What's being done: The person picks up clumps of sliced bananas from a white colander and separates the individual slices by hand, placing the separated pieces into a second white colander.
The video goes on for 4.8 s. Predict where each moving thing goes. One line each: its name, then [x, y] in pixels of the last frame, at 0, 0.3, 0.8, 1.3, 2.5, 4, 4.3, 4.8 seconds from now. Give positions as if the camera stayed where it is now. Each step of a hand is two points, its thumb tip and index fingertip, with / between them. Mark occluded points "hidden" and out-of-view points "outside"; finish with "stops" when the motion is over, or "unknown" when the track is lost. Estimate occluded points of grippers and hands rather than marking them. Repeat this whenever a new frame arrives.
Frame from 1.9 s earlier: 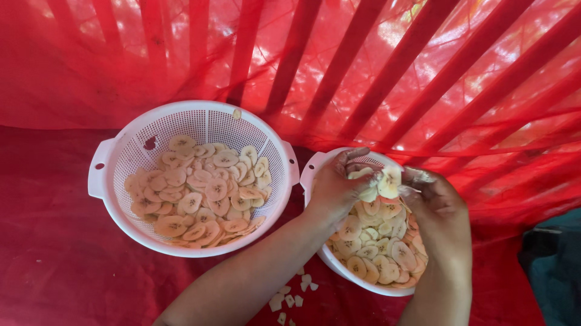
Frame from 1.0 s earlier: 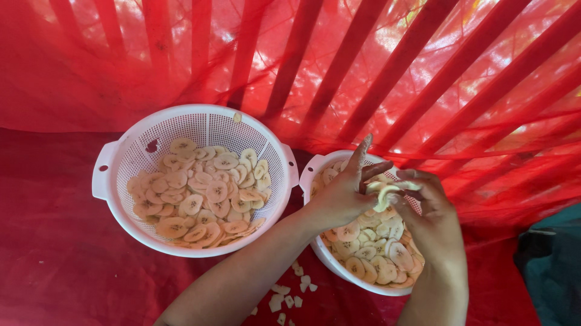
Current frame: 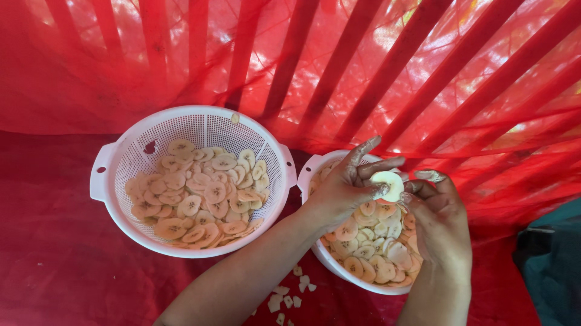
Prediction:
clump of banana slices: [388, 186] [393, 190] [373, 174] [377, 187] hidden hidden hidden hidden
clump of banana slices: hidden hidden hidden hidden [292, 155] [371, 172] [377, 172] [385, 177]
left hand: [383, 188]/[378, 140] [383, 189]/[388, 151] [369, 169]/[373, 150] [372, 170]/[367, 144] [287, 149]/[291, 146] [360, 167]/[372, 164] [365, 167]/[377, 166] [370, 185]/[379, 167]
right hand: [407, 197]/[417, 174] [412, 200]/[421, 178] [424, 184]/[434, 177] [384, 197]/[389, 180] [405, 203]/[407, 190] [405, 193]/[413, 176] [372, 191]/[387, 171] [408, 186]/[410, 176]

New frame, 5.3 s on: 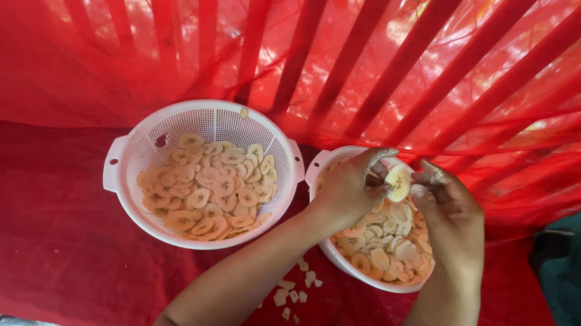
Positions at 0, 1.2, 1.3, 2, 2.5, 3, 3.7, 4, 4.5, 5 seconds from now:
clump of banana slices: hidden hidden hidden hidden hidden hidden [254, 168] [255, 156] [345, 144] [381, 163]
left hand: [387, 190]/[394, 151] [260, 165]/[259, 147] [251, 169]/[260, 154] [246, 169]/[249, 151] [243, 172]/[248, 152] [242, 173]/[249, 156] [245, 180]/[259, 167] [253, 164]/[259, 159] [346, 142]/[354, 137] [380, 172]/[389, 158]
right hand: [421, 189]/[429, 166] [435, 182]/[442, 168] [434, 181]/[441, 167] [434, 182]/[442, 168] [438, 184]/[444, 169] [437, 184]/[444, 170] [436, 182]/[443, 167] [435, 183]/[441, 169] [391, 195]/[400, 172] [426, 189]/[431, 174]

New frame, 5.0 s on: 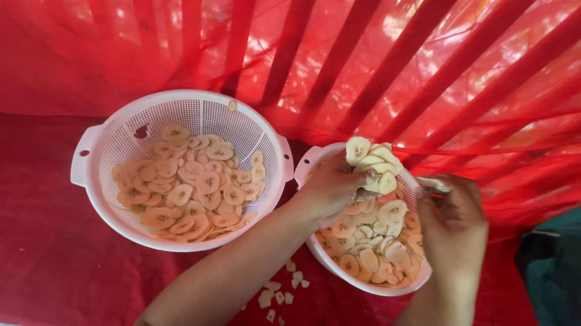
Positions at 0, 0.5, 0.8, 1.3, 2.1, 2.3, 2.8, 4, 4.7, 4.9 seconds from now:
clump of banana slices: [374, 163] [389, 212] [373, 171] [380, 169] [384, 181] [380, 182] [380, 169] [393, 184] [381, 177] [383, 177]
left hand: [373, 173]/[383, 158] [379, 218]/[396, 193] [372, 183]/[381, 159] [381, 189]/[381, 156] [374, 175]/[386, 165] [371, 175]/[381, 163] [368, 162]/[381, 151] [387, 185]/[399, 171] [370, 171]/[381, 161] [373, 173]/[382, 160]
right hand: [419, 193]/[426, 177] [405, 198]/[412, 183] [451, 193]/[458, 182] [401, 187]/[408, 179] [394, 197]/[404, 176] [392, 198]/[400, 183] [410, 199]/[419, 181] [399, 197]/[410, 173] [424, 198]/[424, 189] [396, 191]/[405, 173]

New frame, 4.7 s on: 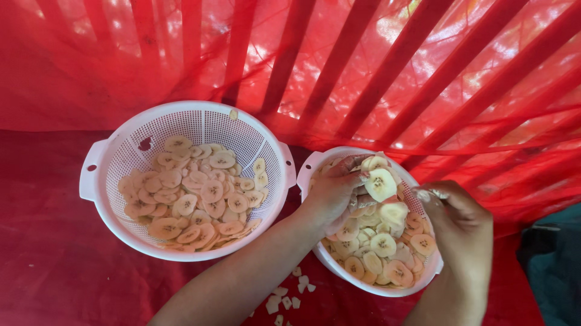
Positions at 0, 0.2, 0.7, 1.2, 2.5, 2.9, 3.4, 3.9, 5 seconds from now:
clump of banana slices: [379, 177] [381, 177] [378, 169] [375, 170] [378, 168] [395, 181] [392, 190] [394, 189] hidden
left hand: [368, 172]/[377, 162] [371, 174]/[379, 161] [368, 173]/[375, 159] [364, 167]/[374, 160] [366, 165]/[378, 162] [385, 187]/[396, 174] [383, 186]/[390, 169] [386, 186]/[388, 172] [286, 150]/[293, 138]
right hand: [422, 197]/[421, 187] [394, 191]/[402, 173] [412, 201]/[418, 184] [402, 214]/[405, 201] [431, 196]/[434, 185] [397, 198]/[407, 189] [401, 213]/[407, 202] [411, 195]/[414, 180] [418, 184]/[421, 174]

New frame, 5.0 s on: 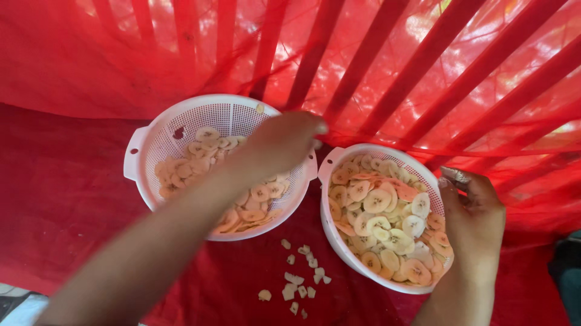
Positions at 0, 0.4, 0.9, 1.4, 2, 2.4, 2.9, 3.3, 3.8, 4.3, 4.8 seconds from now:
left hand: [310, 141]/[317, 130] [240, 136]/[251, 131] [236, 140]/[242, 127] [235, 141]/[242, 122] [235, 147]/[244, 129] [239, 146]/[246, 125] [241, 151]/[243, 141] [241, 151]/[243, 136] [241, 154]/[236, 141] [240, 171]/[242, 153] [238, 167]/[249, 154]

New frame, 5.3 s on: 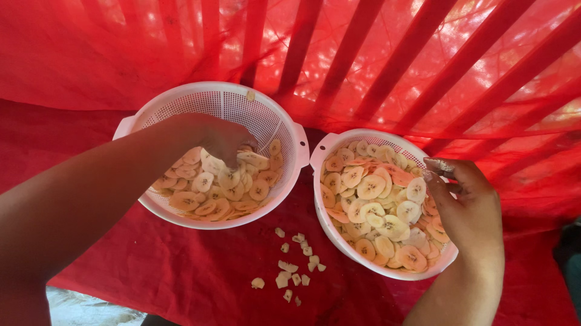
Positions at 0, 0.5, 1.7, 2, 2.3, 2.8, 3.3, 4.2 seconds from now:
clump of banana slices: [247, 159] [249, 111] [379, 146] [372, 146] [373, 143] [372, 143] [368, 143] [366, 144]
left hand: [232, 173]/[253, 157] [245, 113]/[258, 100] [377, 147]/[377, 130] [373, 146]/[371, 132] [377, 148]/[374, 130] [374, 147]/[373, 132] [371, 145]/[371, 134] [369, 143]/[367, 129]
right hand: [429, 176]/[431, 161] [424, 175]/[427, 160] [460, 185]/[470, 169] [404, 188]/[416, 165] [393, 176]/[402, 158] [394, 174]/[402, 158] [396, 181]/[401, 165] [445, 186]/[453, 171]

